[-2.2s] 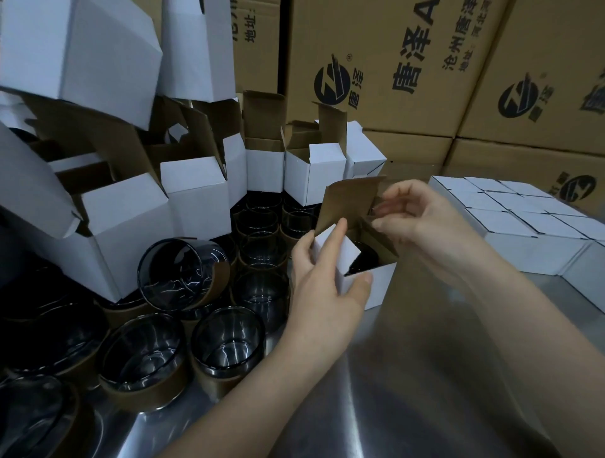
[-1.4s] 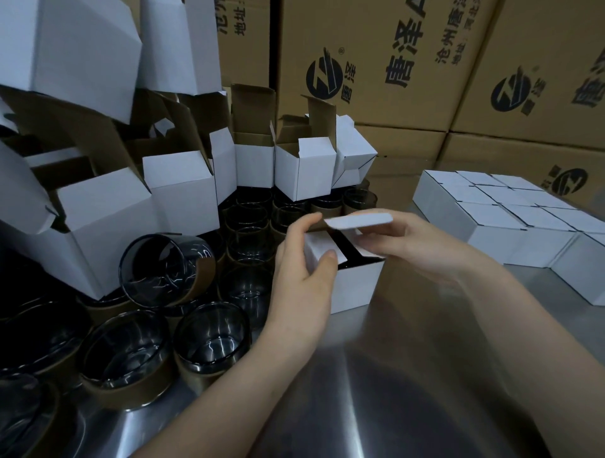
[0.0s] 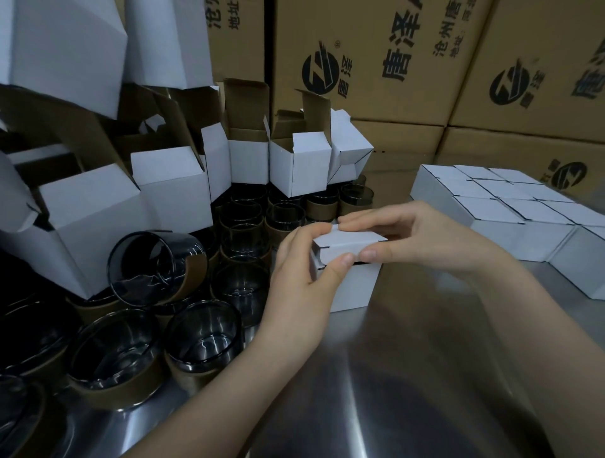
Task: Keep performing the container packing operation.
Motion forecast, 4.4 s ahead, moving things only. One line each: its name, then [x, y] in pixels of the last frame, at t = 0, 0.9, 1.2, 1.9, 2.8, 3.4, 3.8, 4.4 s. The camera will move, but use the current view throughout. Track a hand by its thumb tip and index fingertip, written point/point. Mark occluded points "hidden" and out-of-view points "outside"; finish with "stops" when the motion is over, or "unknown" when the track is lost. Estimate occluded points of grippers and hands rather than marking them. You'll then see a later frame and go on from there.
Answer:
small white paper box: [347, 268] [347, 270] [345, 269] [343, 269] hidden hidden hidden [551, 254]
left hand: [352, 252]/[349, 226] [346, 246]/[350, 233] [340, 252]/[346, 236] [342, 255]/[335, 228] unknown
right hand: [363, 259]/[340, 229] [357, 244]/[339, 236] [358, 252]/[343, 243] [346, 262]/[337, 243] unknown

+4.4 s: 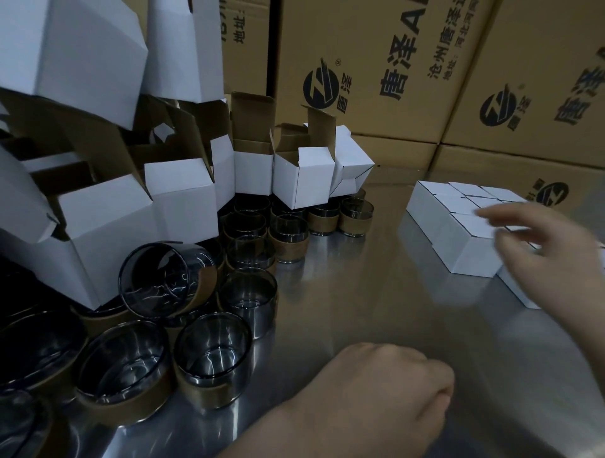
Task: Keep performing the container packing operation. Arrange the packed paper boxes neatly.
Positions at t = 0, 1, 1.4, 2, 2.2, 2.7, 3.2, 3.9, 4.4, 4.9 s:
small white paper box: [302, 174] [302, 174] [325, 176] [343, 246] [346, 259] [348, 270] [350, 272] [348, 269] [338, 267] [337, 265]
dark glass cup with brown sleeve: [354, 217] [354, 217] [354, 217] [354, 217] [354, 217] [354, 217] [354, 217] [366, 208] [377, 201] [417, 171]

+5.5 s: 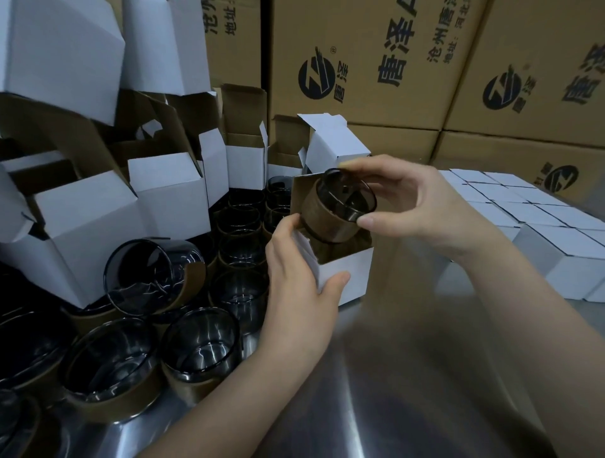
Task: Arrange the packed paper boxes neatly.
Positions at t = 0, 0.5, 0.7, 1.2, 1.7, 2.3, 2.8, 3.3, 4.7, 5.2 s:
small white paper box: [336, 259] [337, 260] [339, 261] [341, 261] [342, 261] [343, 262] [340, 261] [340, 271] [342, 268] [345, 271]
dark glass cup with brown sleeve: [337, 205] [333, 232] [334, 238] [335, 245] [340, 246] [347, 250] [347, 250] hidden hidden hidden
left hand: [343, 275]/[305, 212] [344, 277]/[307, 212] [346, 280]/[318, 214] [352, 280]/[329, 222] [347, 279]/[322, 215] [346, 280]/[328, 213] [353, 273]/[339, 226] [335, 254]/[324, 222] [348, 270]/[336, 227] [345, 258]/[344, 230]
right hand: [358, 221]/[342, 172] [350, 248]/[340, 196] [346, 255]/[341, 208] [339, 260]/[329, 221] [346, 253]/[316, 227] [350, 228]/[316, 216] [347, 227]/[357, 207] [343, 239]/[346, 199] [362, 273]/[340, 239] [364, 260]/[341, 237]

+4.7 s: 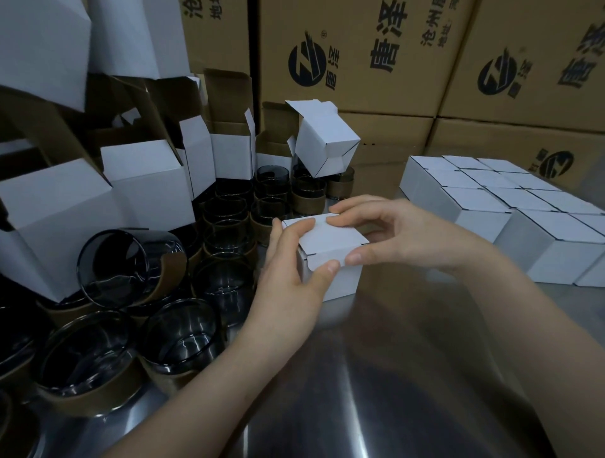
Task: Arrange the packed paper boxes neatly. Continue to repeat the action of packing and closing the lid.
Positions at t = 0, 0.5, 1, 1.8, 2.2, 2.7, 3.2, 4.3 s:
small white paper box: [328, 257] [331, 259] [330, 260] [328, 260] [327, 260] [323, 261] [384, 263] [487, 250]
left hand: [335, 259]/[322, 215] [331, 247]/[329, 218] [328, 247]/[327, 221] [321, 243]/[316, 218] [323, 246]/[315, 218] [337, 238]/[310, 211] [364, 295]/[375, 279] [418, 356]/[429, 356]
right hand: [348, 262]/[326, 227] [349, 248]/[327, 225] [346, 255]/[325, 229] [338, 245]/[327, 232] [331, 247]/[321, 228] [312, 231]/[296, 225] [367, 245]/[365, 232] [491, 231]/[487, 228]

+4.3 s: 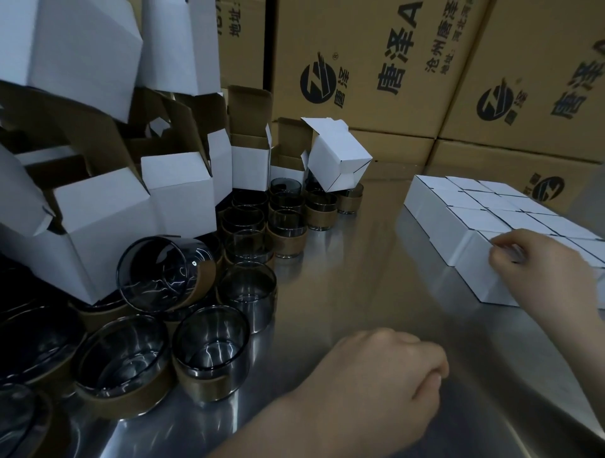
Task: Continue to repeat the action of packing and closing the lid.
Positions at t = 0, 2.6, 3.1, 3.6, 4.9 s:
small white paper box: [493, 269] [525, 257] stops
small white paper box: [180, 47] hidden hidden hidden [338, 256]

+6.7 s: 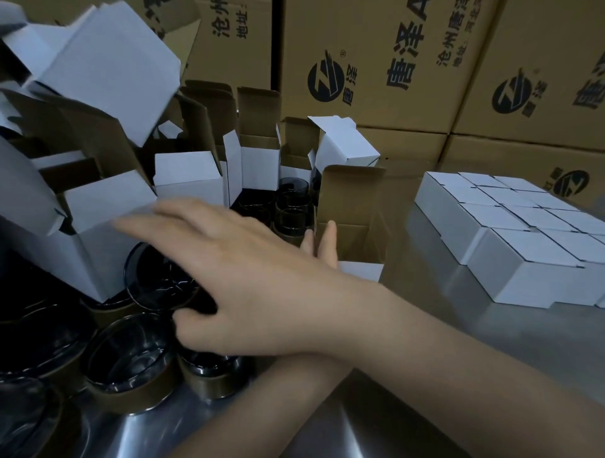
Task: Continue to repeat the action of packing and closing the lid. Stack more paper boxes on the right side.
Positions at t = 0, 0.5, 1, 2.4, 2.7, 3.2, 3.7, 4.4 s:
small white paper box: hidden hidden [348, 265] [346, 274] [348, 274] [357, 276] [361, 277] [355, 274]
dark glass cup with brown sleeve: [167, 278] [172, 277] [312, 191] [354, 228] [355, 234] [352, 253] [351, 258] [352, 261]

